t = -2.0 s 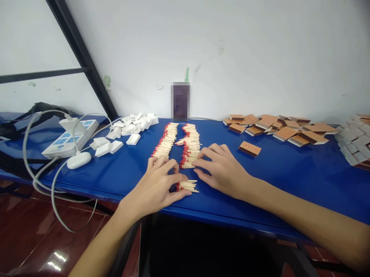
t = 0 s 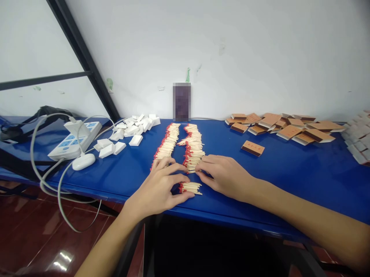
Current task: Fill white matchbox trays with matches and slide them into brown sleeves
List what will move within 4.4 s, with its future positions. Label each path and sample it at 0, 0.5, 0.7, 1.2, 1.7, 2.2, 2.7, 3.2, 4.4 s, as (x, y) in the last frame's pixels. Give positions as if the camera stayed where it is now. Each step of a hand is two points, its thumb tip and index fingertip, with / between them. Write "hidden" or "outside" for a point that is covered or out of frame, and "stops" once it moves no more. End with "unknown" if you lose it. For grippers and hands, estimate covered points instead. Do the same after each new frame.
right hand: (198, 171)/(201, 177) (198, 175)/(200, 179) (198, 174)/(201, 177) (196, 169)/(200, 174) (198, 172)/(200, 177) (197, 168)/(195, 171) (197, 168)/(197, 172) (200, 173)/(201, 178) (197, 168)/(199, 174)

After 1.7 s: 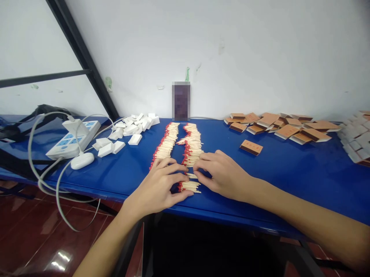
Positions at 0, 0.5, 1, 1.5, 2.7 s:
right hand: (197, 171)/(199, 177) (196, 167)/(194, 170) (196, 167)/(196, 171) (199, 172)/(200, 177) (196, 167)/(198, 173)

